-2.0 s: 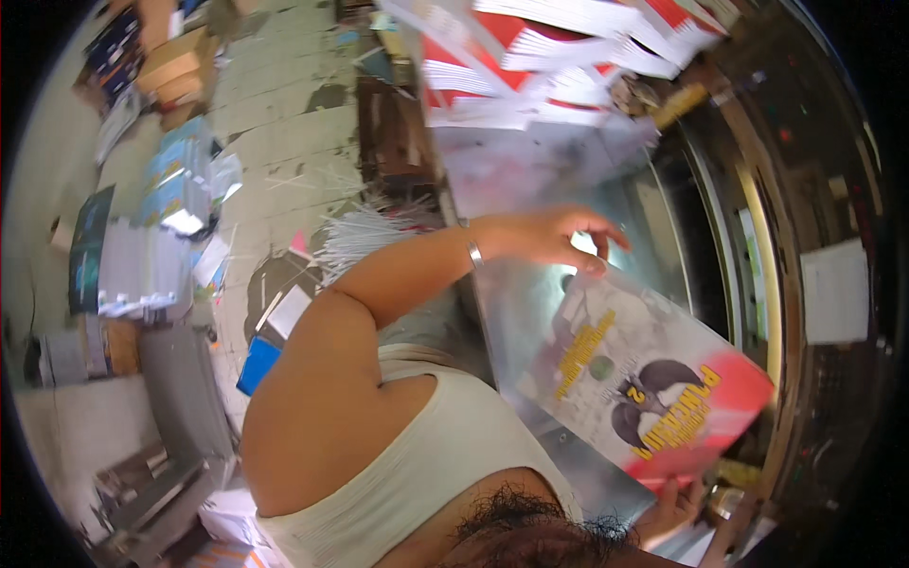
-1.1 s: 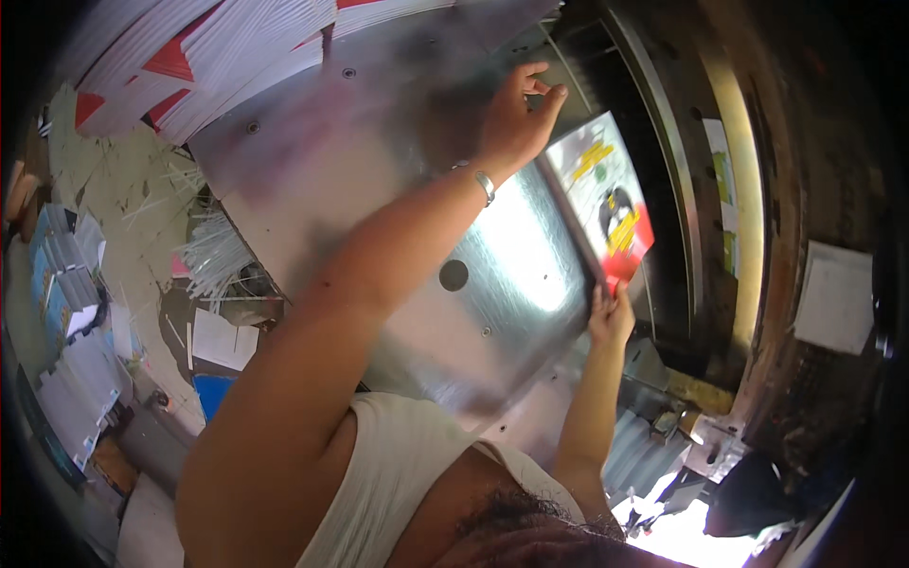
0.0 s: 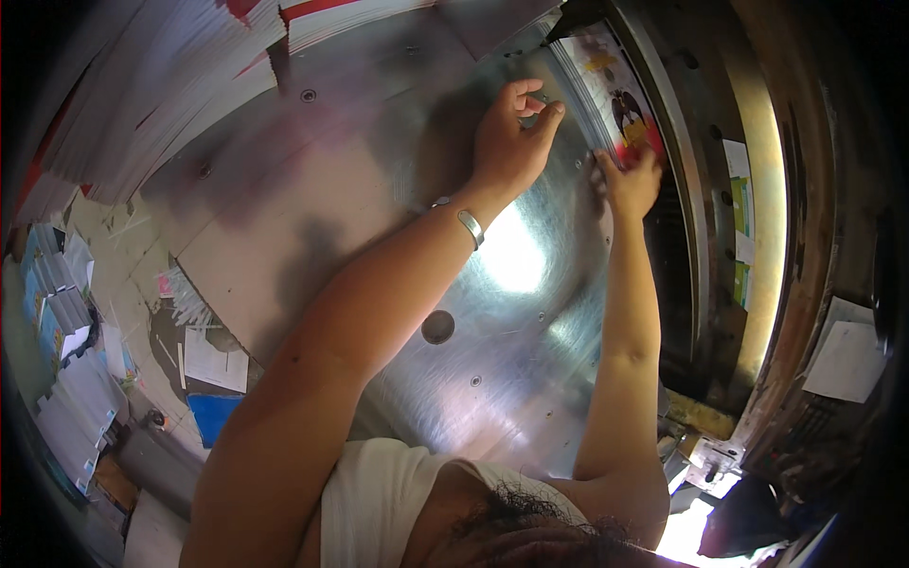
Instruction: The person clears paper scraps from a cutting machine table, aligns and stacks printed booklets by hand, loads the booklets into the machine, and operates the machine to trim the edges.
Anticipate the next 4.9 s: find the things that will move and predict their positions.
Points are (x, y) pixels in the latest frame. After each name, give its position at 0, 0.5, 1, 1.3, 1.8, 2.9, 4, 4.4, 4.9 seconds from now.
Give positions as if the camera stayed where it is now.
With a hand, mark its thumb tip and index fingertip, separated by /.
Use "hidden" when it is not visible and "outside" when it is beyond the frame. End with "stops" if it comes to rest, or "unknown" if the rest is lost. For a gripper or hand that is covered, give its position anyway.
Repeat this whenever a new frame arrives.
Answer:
stack of red and white booklets: (611, 97) (611, 91) (632, 137) stops
stack of red and white booklets: hidden hidden hidden hidden (587, 552) (550, 485) (538, 453) (539, 434) (539, 440)
left hand: (562, 108)/(540, 87) (559, 106)/(539, 85) (565, 111)/(546, 91) (547, 112)/(531, 88) (533, 169)/(539, 127) (465, 489)/(513, 434) (448, 455)/(469, 387) (446, 456)/(477, 387) (422, 456)/(458, 392)
right hand: (610, 154)/(647, 154) (606, 135)/(620, 132) (575, 203)/(622, 177) (499, 424)/(539, 401) (557, 558)/(578, 566) (548, 499)/(598, 487) (580, 492)/(603, 455) (510, 454)/(551, 443) (516, 457)/(567, 450)

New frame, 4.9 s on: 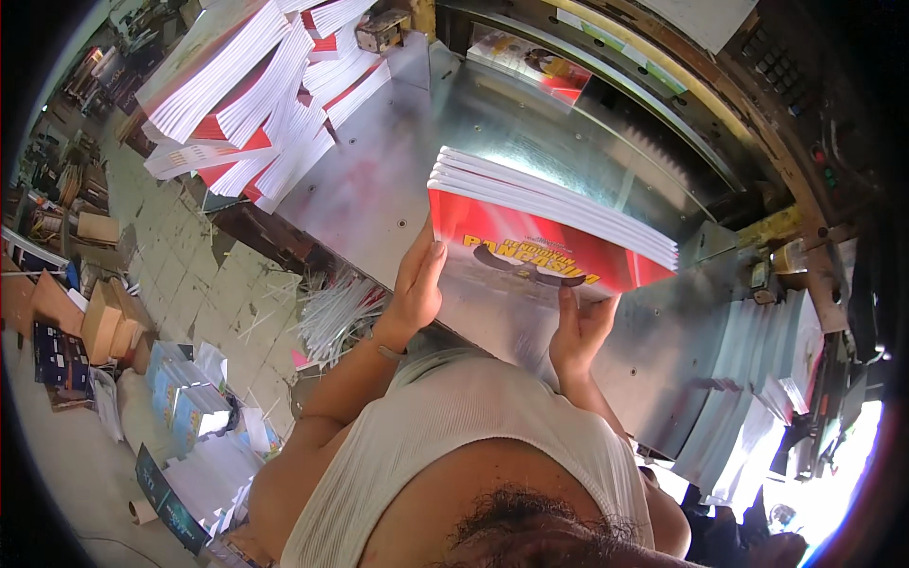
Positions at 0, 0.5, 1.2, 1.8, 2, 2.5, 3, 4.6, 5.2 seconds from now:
stack of red and white booklets: (544, 234) (545, 224) (609, 247) (633, 274) (651, 216) (641, 135) (641, 122) (627, 134) (626, 141)
left hand: (439, 240)/(450, 202) (444, 265)/(448, 236) (466, 216)/(472, 174) (633, 168)/(623, 137) (647, 169)/(610, 128) (624, 111)/(604, 134) (625, 100)/(604, 119) unknown
right hand: (564, 288)/(602, 262) (652, 257)/(708, 188) (716, 324)/(736, 292) (675, 342)/(674, 333) (701, 283)/(696, 279) (699, 188)/(692, 188) (697, 173)/(692, 174) (644, 135)/(630, 138) (645, 136)/(628, 136)

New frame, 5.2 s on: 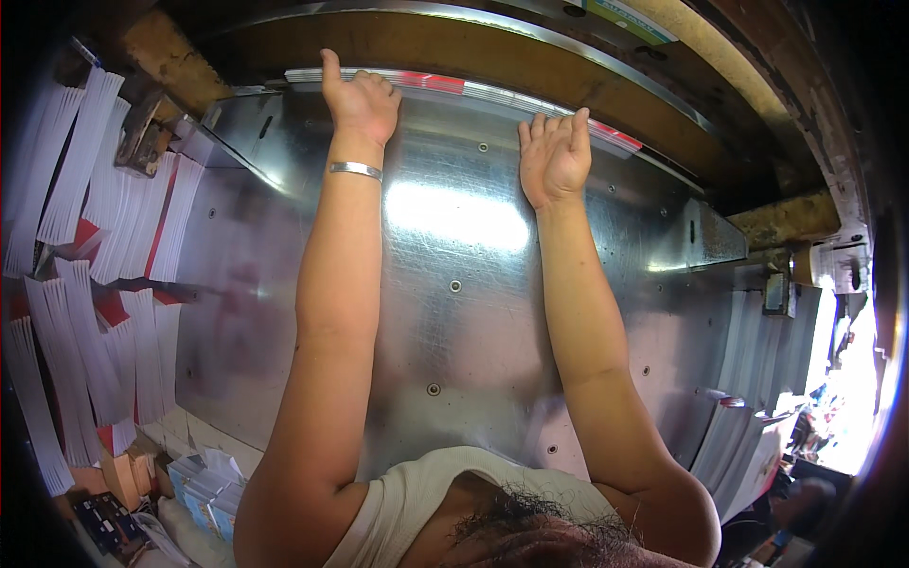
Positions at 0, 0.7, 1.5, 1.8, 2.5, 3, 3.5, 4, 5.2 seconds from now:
bunch of trimmed paper strips: hidden hidden hidden hidden hidden hidden hidden (444, 131) (451, 115)
right hand: (587, 112)/(557, 104) (587, 112)/(559, 100) (533, 136)/(565, 129) (514, 413)/(529, 357) (564, 479)/(559, 449) (564, 476)/(558, 459) (558, 478)/(559, 452) (562, 480)/(558, 455) (528, 146)/(560, 126)

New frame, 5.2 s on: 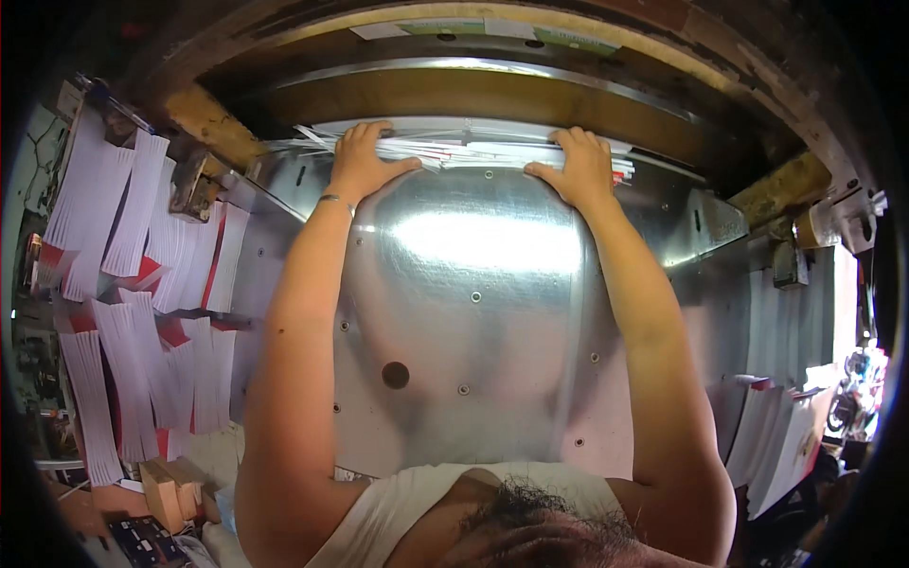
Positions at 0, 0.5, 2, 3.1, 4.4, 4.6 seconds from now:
stack of red and white booklets: (391, 128) (391, 128) (391, 128) (391, 128) (391, 128) (390, 104)
stack of red and white booklets: (547, 133) (547, 133) (547, 133) (569, 125) (408, 386) (408, 386)
bunch of trimmed paper strips: (462, 153) (442, 198) (346, 435) hidden hidden hidden
left hand: (414, 164)/(388, 127) (431, 243)/(403, 196) (324, 452)/(347, 445) (341, 441)/(314, 425) (335, 429)/(292, 414) (329, 438)/(294, 417)
right hand: (531, 172)/(558, 148) (539, 165)/(555, 156) (452, 428)/(420, 397) (644, 143)/(642, 138) (522, 159)/(521, 153) (454, 94)/(471, 92)

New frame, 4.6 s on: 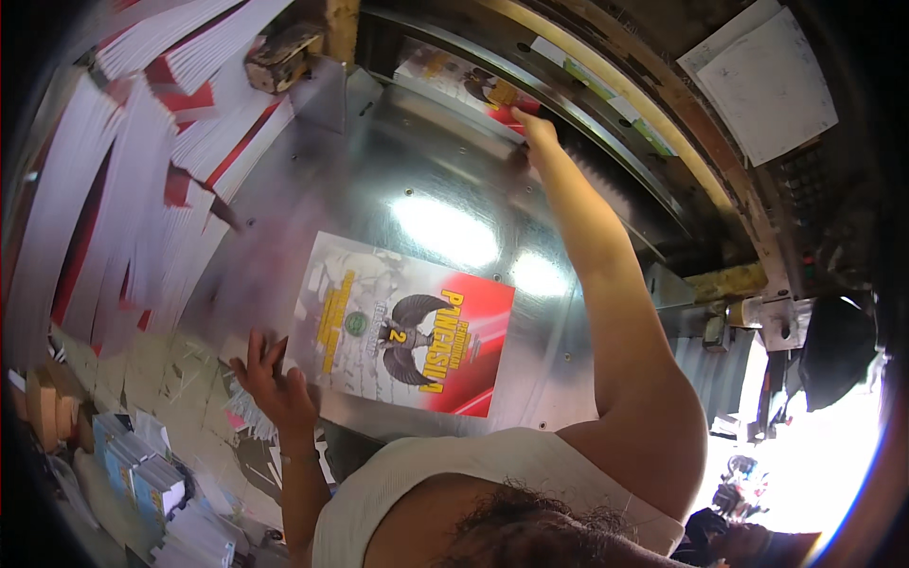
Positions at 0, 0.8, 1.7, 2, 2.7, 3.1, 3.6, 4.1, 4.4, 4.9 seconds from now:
stack of red and white booklets: (466, 88) (548, 201) (569, 278) (587, 314) (461, 458) (391, 380) (380, 359) (366, 392) (437, 409) (450, 414)
stack of red and white booklets: (402, 329) (402, 329) (402, 329) (402, 329) (402, 329) (402, 329) (387, 361) (359, 368) (418, 329) (448, 351)
left hand: (296, 368)/(259, 336) (294, 360)/(261, 333) (290, 345)/(259, 323) (299, 346)/(268, 324) (317, 396)/(283, 368) (300, 407)/(260, 375) (235, 346)/(269, 319) (283, 408)/(278, 385) (330, 429)/(293, 366) (349, 409)/(317, 339)
right hand: (512, 107)/(519, 113) (591, 252)/(613, 243) (587, 273)/(594, 238) (627, 292)/(627, 283) (662, 353)/(678, 298) (452, 436)/(452, 392) (476, 339)/(489, 273) (447, 344)/(459, 280) (524, 359)/(523, 318) (538, 382)/(554, 338)

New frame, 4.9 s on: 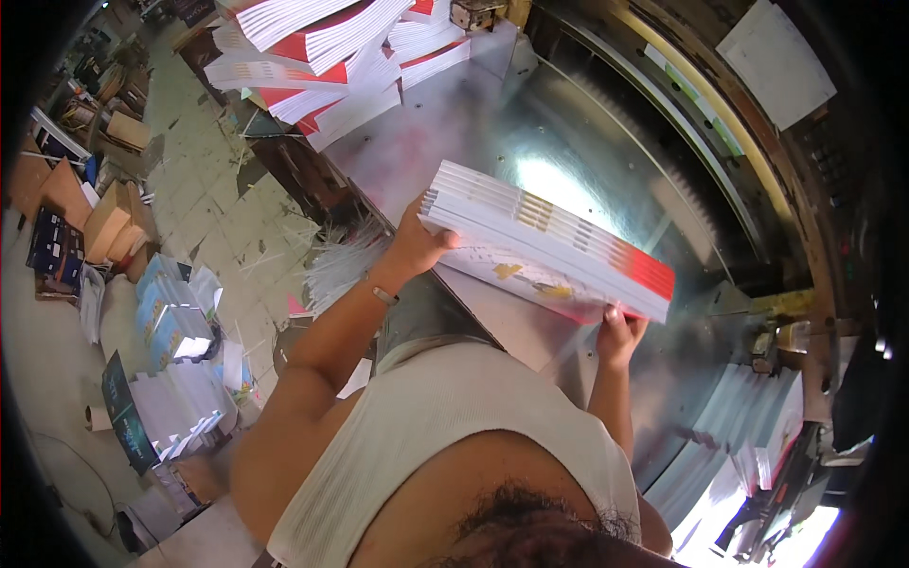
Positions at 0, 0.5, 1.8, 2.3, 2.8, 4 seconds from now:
stack of red and white booklets: (543, 264) (539, 259) (540, 266) (494, 121) outside outside
stack of red and white booklets: (554, 227) (550, 223) (552, 231) (526, 45) outside outside
left hand: (460, 234)/(454, 186) (444, 237)/(449, 210) (452, 247)/(449, 209) (347, 161)/(317, 93) unknown
right hand: (610, 305)/(633, 278) (597, 307)/(612, 294) (602, 314)/(613, 301) (632, 246)/(646, 219) outside outside

